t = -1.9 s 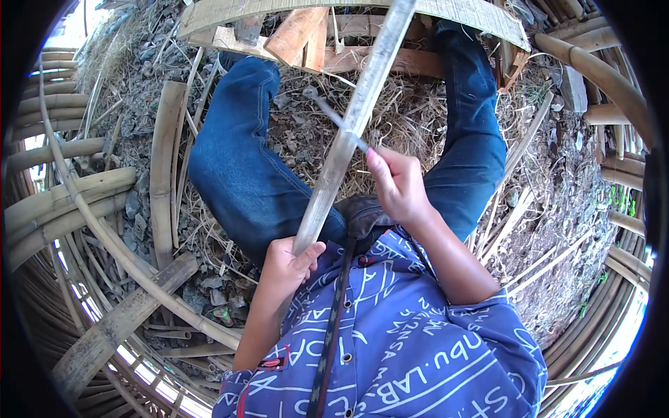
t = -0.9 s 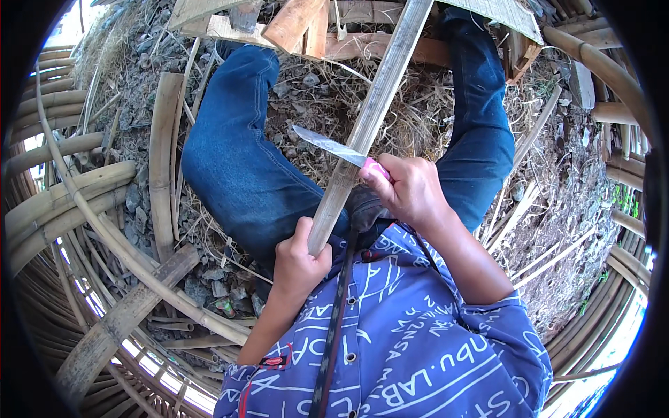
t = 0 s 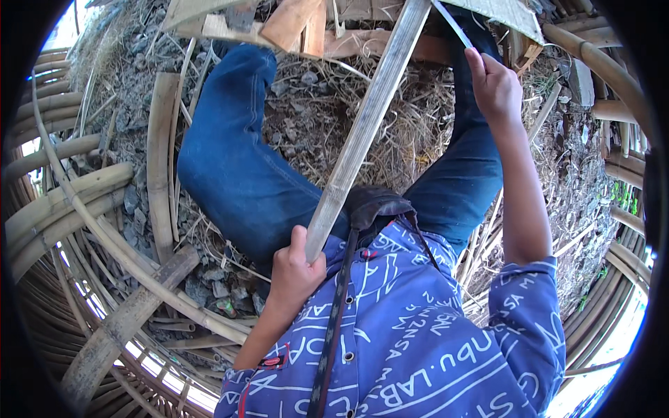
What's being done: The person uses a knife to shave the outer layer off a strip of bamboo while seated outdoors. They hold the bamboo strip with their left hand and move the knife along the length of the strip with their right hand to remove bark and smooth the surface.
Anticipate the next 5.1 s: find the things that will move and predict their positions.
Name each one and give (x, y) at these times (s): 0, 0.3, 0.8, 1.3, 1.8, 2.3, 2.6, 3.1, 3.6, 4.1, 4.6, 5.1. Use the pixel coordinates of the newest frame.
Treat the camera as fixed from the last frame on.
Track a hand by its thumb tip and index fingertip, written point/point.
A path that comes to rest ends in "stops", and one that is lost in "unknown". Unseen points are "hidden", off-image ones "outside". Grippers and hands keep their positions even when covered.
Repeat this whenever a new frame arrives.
flat bamboo strip: (366, 127) (363, 117) (356, 113) (361, 105) (357, 99) (360, 102) (357, 102) (349, 115) (334, 124) (331, 123) (340, 117) (353, 114)
knife with pink handle: (461, 34) (397, 87) (381, 82) (439, 18) (455, 3) (408, 34) (423, 21) (449, 4) (444, 5) (445, 10) (391, 84) (376, 102)
left hand: (314, 246)/(305, 235) (313, 245)/(305, 232) (310, 242)/(301, 231) (312, 240)/(301, 222) (302, 249)/(295, 229) (302, 250)/(293, 234) (303, 251)/(293, 237) (291, 261)/(282, 247) (281, 274)/(271, 259) (275, 275)/(267, 260) (278, 266)/(274, 257) (289, 260)/(280, 260)
right hand: (463, 47)/(475, 69) (408, 101)/(413, 125) (388, 94)/(416, 111) (439, 34)/(457, 60) (463, 18)/(475, 45) (422, 47)/(437, 69) (433, 32)/(453, 56) (453, 15)/(469, 38) (449, 15)/(464, 40) (452, 15)/(458, 44) (402, 91)/(401, 128) (388, 116)/(414, 137)

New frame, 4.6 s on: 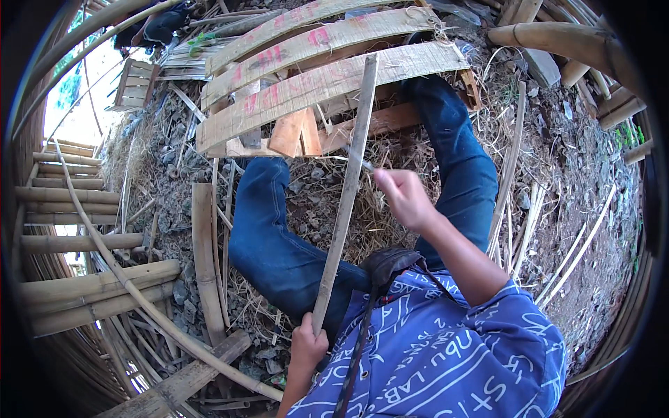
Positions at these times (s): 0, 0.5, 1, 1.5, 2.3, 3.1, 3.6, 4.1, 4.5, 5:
flat bamboo strip: (347, 199) (358, 193) (362, 198) (364, 197) (368, 211) (353, 203) (349, 198) (344, 207) (346, 213) (358, 201)
knife with pink handle: (367, 165) (362, 181) (368, 179) (377, 119) (401, 80) (391, 109) (371, 146) (400, 85) (392, 94) (405, 98)
left hand: (320, 325)/(316, 319) (329, 319)/(321, 321) (332, 322)/(323, 321) (333, 322)/(325, 322) (326, 333)/(321, 332) (318, 327)/(313, 324) (321, 320)/(315, 318) (316, 333)/(312, 330) (313, 333)/(310, 330) (312, 326)/(308, 324)
right hand: (374, 168)/(386, 194) (371, 189)/(399, 198) (376, 184)/(402, 179) (388, 124)/(411, 124) (408, 91)/(431, 97) (399, 117)/(407, 149) (383, 152)/(406, 160) (399, 99)/(424, 110) (399, 103)/(423, 108) (400, 110)/(406, 125)

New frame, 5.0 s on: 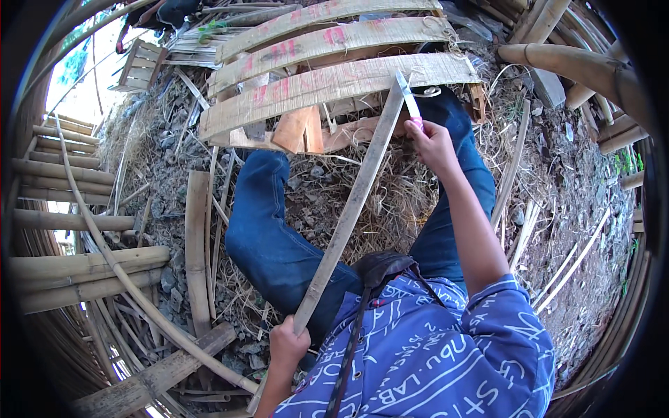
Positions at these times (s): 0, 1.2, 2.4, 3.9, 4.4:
knife with pink handle: (412, 106) (417, 109) (386, 128) (408, 99) (405, 108)
right hand: (406, 117)/(410, 132) (418, 118)/(419, 144) (389, 140)/(404, 164) (408, 103)/(414, 134) (407, 107)/(402, 138)

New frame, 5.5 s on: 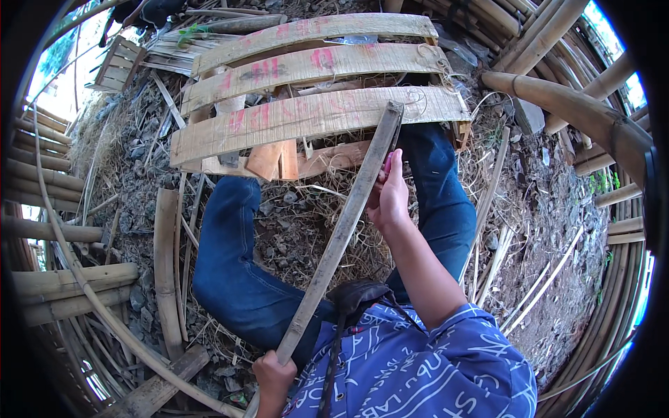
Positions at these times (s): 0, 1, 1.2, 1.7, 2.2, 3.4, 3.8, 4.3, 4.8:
flat bamboo strip: (343, 232) (320, 224) (324, 227) (323, 227) (329, 227) (338, 229) (342, 230) (350, 230) (351, 234)
knife with pink handle: (393, 146) (396, 141) (393, 156) (380, 164) (371, 148) (332, 229) (339, 214) (361, 172) (396, 110)
left hand: (282, 355)/(279, 362) (283, 355)/(280, 361) (283, 355)/(279, 360) (282, 354)/(280, 361) (283, 353)/(280, 360) (304, 341)/(286, 358) (307, 343)/(288, 360) stops
right hand: (398, 147)/(382, 173) (401, 142)/(386, 173) (396, 155)/(386, 189) (384, 165)/(378, 201) (371, 165)/(384, 193) (339, 236)/(367, 242) (344, 224)/(375, 226) (367, 182)/(395, 186) (402, 122)/(425, 135)

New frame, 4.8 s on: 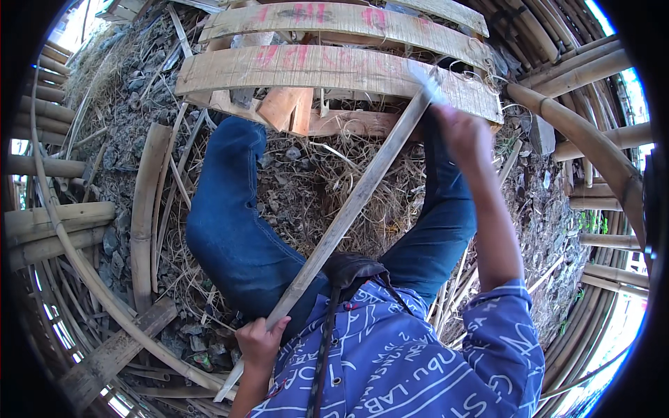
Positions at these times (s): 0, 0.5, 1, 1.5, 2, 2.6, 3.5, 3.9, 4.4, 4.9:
flat bamboo strip: (354, 205) (342, 201) (340, 205) (344, 207) (340, 206) (342, 210) (342, 204) (338, 200) stops
knife with pink handle: (434, 92) (394, 157) (346, 194) (339, 207) (379, 147) (418, 97) (452, 93) (418, 107) (407, 103) (423, 94)
left hand: (289, 317)/(266, 332) (282, 317)/(260, 333) (283, 315)/(263, 330) (280, 317)/(266, 331) (278, 317)/(267, 327) (281, 317)/(269, 328) (279, 317)/(266, 328) stops
right hand: (439, 105)/(454, 124) (399, 172)/(406, 190) (350, 206)/(375, 217) (347, 218)/(373, 231) (384, 164)/(405, 180) (427, 105)/(443, 128) (454, 103)/(460, 126) (419, 123)/(430, 145) (419, 112)/(430, 133) (424, 111)/(436, 135)

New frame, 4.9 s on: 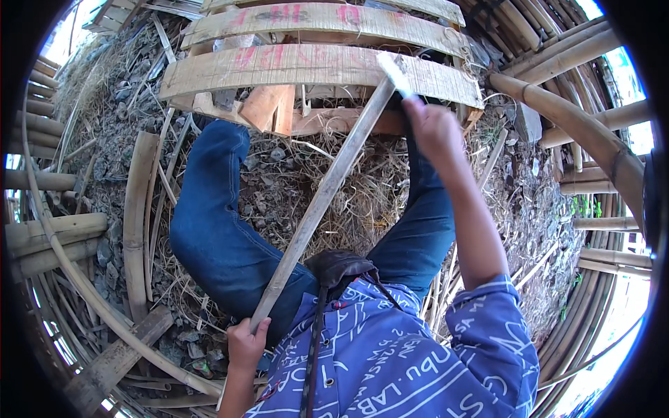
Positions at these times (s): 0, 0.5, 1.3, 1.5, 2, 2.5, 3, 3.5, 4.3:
flat bamboo strip: (323, 196) (322, 200) (317, 204) (314, 206) (307, 234) (313, 234) (323, 222) (327, 208) (336, 194)
knife with pink handle: (401, 85) (386, 100) (286, 259) (285, 263) (339, 217) (314, 234) (325, 220) (323, 216) (398, 86)
left hand: (268, 315)/(254, 331) (267, 314)/(255, 329) (269, 312)/(256, 326) (271, 310)/(257, 325) (277, 309)/(267, 318) (279, 311)/(271, 319) (280, 311)/(270, 319) (282, 311)/(273, 324) (285, 312)/(276, 323)
right hand: (403, 101)/(418, 124) (393, 112)/(415, 136) (296, 266)/(322, 268) (294, 273)/(321, 272) (341, 231)/(354, 242) (321, 251)/(340, 259) (330, 236)/(348, 242) (328, 226)/(350, 232) (398, 93)/(425, 121)

